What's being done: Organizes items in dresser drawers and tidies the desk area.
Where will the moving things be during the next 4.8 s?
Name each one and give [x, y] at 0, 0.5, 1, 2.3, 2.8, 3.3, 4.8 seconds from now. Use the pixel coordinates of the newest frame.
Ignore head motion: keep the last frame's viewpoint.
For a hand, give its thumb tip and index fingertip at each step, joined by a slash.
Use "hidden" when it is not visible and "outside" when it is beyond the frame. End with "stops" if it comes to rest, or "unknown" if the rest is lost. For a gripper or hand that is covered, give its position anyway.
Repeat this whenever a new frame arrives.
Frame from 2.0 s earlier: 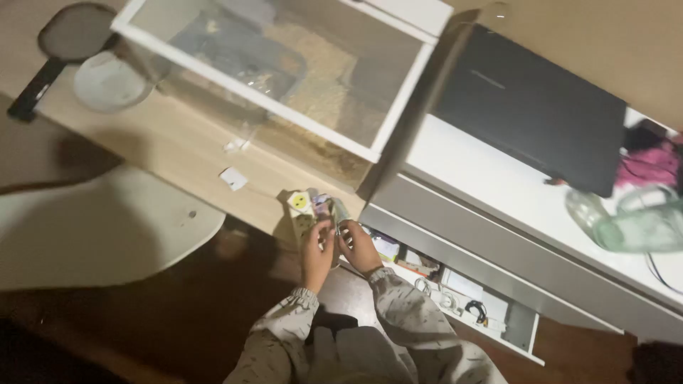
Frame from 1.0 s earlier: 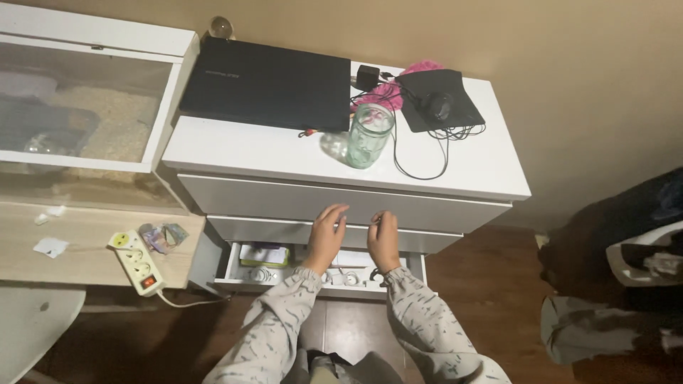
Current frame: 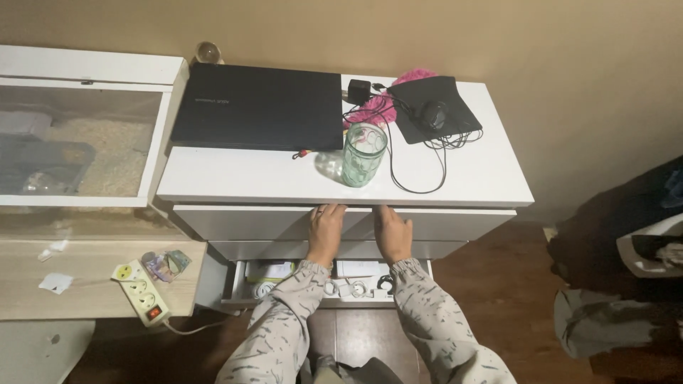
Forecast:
white top dresser drawer: [345, 224] [343, 236] [343, 259] [345, 261] [345, 261] [345, 261] [344, 277]
left hand: [343, 213]/[345, 208] [345, 230]/[345, 226] [347, 269]/[347, 264] [364, 244]/[365, 239] [372, 237]/[373, 232] [364, 221]/[364, 216] [362, 304]/[363, 293]
right hand: [379, 217]/[380, 210] [380, 232]/[381, 221] [385, 273]/[384, 261] [396, 239]/[394, 231] [387, 219]/[386, 220] [383, 229]/[384, 225] [380, 303]/[376, 293]

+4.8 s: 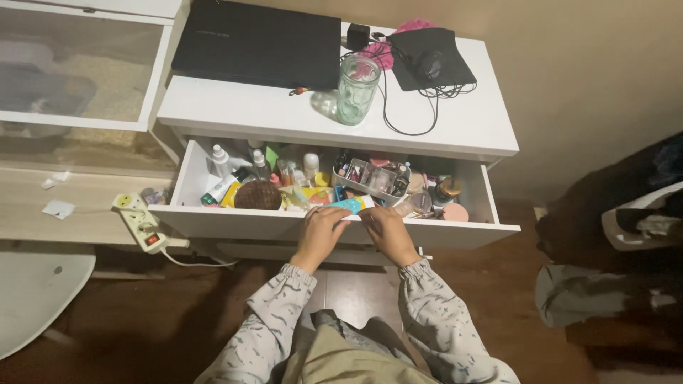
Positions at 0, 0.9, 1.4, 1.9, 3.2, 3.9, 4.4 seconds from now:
white top dresser drawer: [334, 208] [339, 189] [336, 177] [336, 169] [271, 156] stops
green glass jar: [356, 91] [356, 91] [356, 91] [356, 91] [333, 102] [128, 182] outside
left hand: [348, 222]/[350, 213] [347, 186]/[347, 182] [346, 165]/[347, 160] [342, 152]/[346, 149] [334, 111]/[312, 81] [123, 203]/[72, 184] outside
right hand: [365, 224]/[362, 215] [368, 187]/[370, 185] [366, 166]/[367, 162] [370, 153]/[373, 152] [341, 110]/[354, 81] [135, 193]/[126, 157] outside

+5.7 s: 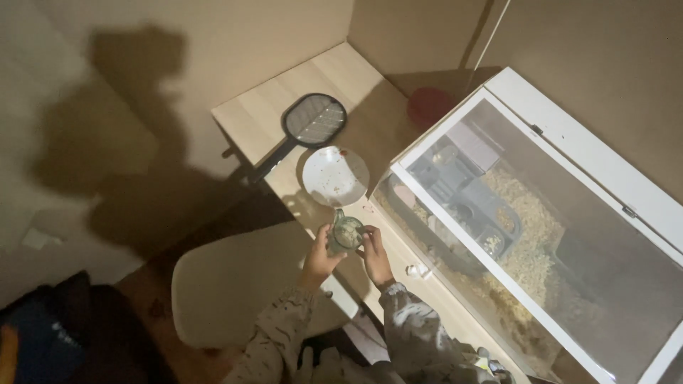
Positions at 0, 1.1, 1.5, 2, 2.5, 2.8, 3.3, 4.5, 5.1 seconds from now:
left hand: [348, 253]/[334, 223] [355, 237]/[338, 204] [455, 275]/[452, 243] outside outside outside outside outside outside
right hand: [365, 234]/[361, 229] [370, 226]/[373, 218] [458, 276]/[471, 256] outside outside outside outside outside outside

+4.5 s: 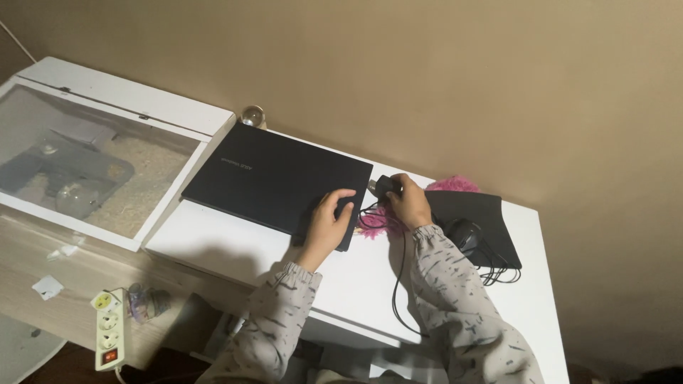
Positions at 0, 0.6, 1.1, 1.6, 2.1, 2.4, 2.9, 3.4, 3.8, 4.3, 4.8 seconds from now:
black charger with cable: [386, 189] [412, 207] [332, 221] [408, 332] outside outside [368, 338] [367, 314] [374, 346] outside [360, 382]
left hand: [351, 205]/[352, 192] [409, 214]/[411, 194] [329, 219]/[326, 203] [400, 312]/[397, 279] [419, 352]/[423, 358] [409, 358]/[420, 365] [368, 289]/[383, 262] [373, 298]/[375, 255] [392, 309]/[406, 294] [406, 342]/[423, 333] [405, 341]/[427, 332]
right hand: [389, 193]/[396, 178] [420, 217]/[427, 192] [465, 267]/[466, 263] [499, 286]/[488, 288] [456, 321]/[449, 324] [468, 287]/[453, 289] [384, 342]/[376, 323] [395, 351]/[388, 337] [415, 310]/[417, 306] [415, 305]/[426, 306] [421, 298]/[429, 302]

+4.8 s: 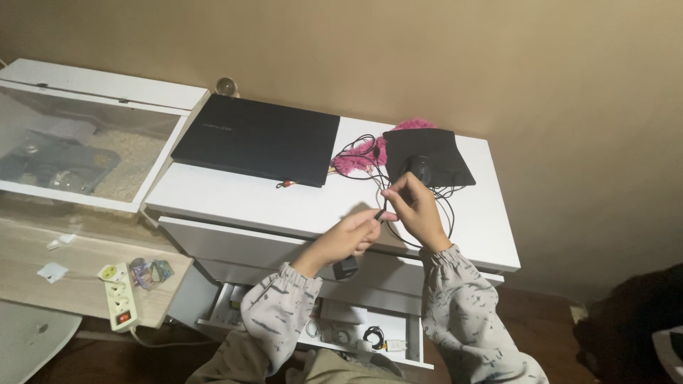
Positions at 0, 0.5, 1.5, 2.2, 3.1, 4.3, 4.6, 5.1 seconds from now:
black charger with cable: [346, 265] [349, 218] [334, 268] [342, 248] [329, 271] [337, 253] [329, 264] [346, 248]
left hand: [376, 224]/[394, 218] [346, 174]/[356, 152] [355, 213]/[369, 226] [348, 205]/[361, 184] [350, 223]/[372, 216] [355, 210]/[363, 184] [354, 214]/[371, 226] [355, 196]/[373, 184]
right hand: [386, 193]/[393, 195] [368, 223]/[360, 212] [378, 192]/[383, 189] [353, 241]/[348, 233] [372, 211]/[380, 204] [362, 233]/[361, 226] [383, 203]/[382, 197] [363, 233]/[357, 229]

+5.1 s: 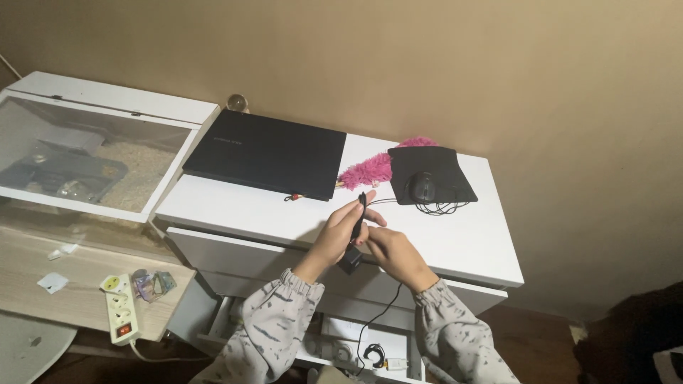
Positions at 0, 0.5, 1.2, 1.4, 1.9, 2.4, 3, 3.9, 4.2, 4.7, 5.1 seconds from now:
black charger with cable: [350, 256] [350, 227] [350, 269] [358, 259] [345, 236] [340, 264] [336, 252] [337, 267] [338, 264] [329, 251] [339, 269]
left hand: [360, 205]/[377, 194] [352, 192]/[365, 185] [367, 212]/[391, 211] [369, 209]/[389, 195] [348, 200]/[351, 177] [361, 218]/[366, 235] [336, 194]/[364, 189] [357, 215]/[373, 228] [351, 204]/[377, 211] [337, 195]/[355, 186] [355, 210]/[372, 207]
right hand: [367, 242]/[361, 238] [367, 252]/[366, 249] [393, 205]/[390, 199] [375, 230]/[369, 226] [363, 245]/[362, 240] [381, 210]/[379, 202] [350, 251]/[350, 243] [379, 210]/[382, 207] [367, 231]/[362, 227] [343, 256]/[346, 250] [367, 227]/[368, 216]

